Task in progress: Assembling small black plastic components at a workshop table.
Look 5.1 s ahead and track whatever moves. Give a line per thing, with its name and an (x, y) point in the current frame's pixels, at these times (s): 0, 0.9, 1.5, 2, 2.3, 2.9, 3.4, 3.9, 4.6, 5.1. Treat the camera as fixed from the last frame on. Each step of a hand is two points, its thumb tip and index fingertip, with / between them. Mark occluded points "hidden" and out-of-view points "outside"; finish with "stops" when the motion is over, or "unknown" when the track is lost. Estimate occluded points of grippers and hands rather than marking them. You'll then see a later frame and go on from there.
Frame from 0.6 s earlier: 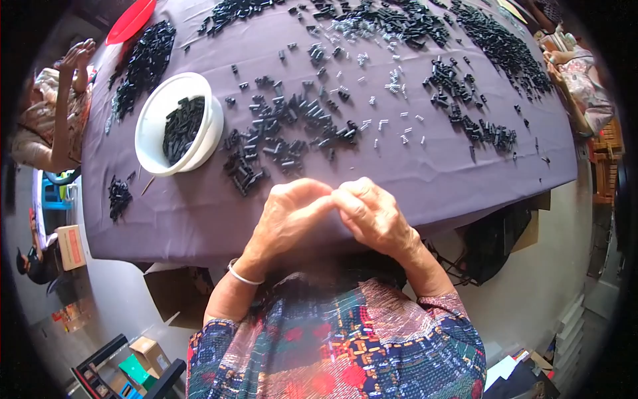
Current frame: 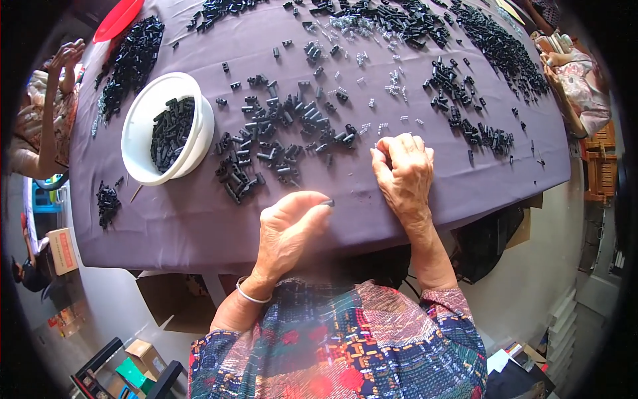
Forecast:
black plastic barrel housing: (329, 202) (331, 205) (332, 234) (342, 250) (347, 260) (321, 203) (324, 199) (326, 200) (327, 200) (321, 199)
small black plastic plunger: hidden hidden hidden hidden hidden (336, 167) (333, 198) (336, 198) (334, 197) (330, 196)
left hand: (323, 209)/(325, 199) (324, 210)/(326, 200) (328, 237)/(332, 227) (337, 255)/(339, 249) (341, 265)/(342, 254) (316, 211)/(319, 202) (319, 206)/(321, 195) stops
right hand: (376, 153)/(381, 149) (349, 209)/(343, 197) (308, 177)/(309, 163) (304, 183)/(300, 176) (296, 181)/(295, 173) (340, 172)/(334, 162) (338, 204)/(339, 192) (345, 204)/(344, 194) (343, 203)/(341, 194) (335, 204)/(336, 194)

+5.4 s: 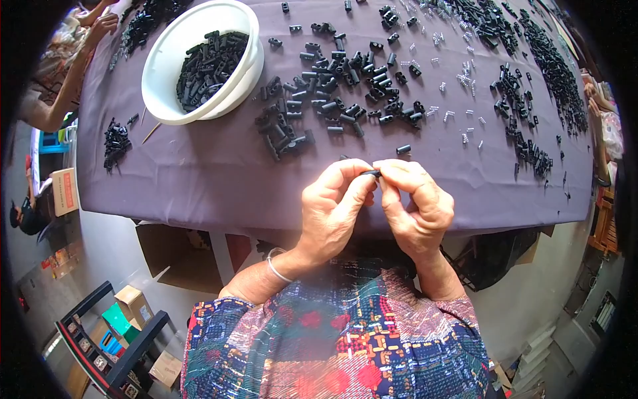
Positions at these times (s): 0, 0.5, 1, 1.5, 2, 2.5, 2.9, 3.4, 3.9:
black plastic barrel housing: (371, 174) (383, 172) (383, 173) (383, 174) (388, 184) (388, 188) (390, 188) (382, 189) hidden
left hand: (370, 179)/(373, 169) (367, 170)/(377, 169) (376, 174)/(386, 173) (373, 179)/(379, 176) (380, 180)/(382, 177) (372, 183)/(374, 173) (377, 189)/(377, 180) (380, 196)/(373, 184) (207, 57)/(191, 44)
right hand: (380, 186)/(385, 170) (377, 184)/(392, 163) (380, 183)/(391, 166) (374, 189)/(390, 165) (381, 194)/(394, 171) (381, 193)/(396, 174) (383, 193)/(397, 191) (405, 159)/(407, 144) (406, 160)/(413, 153)

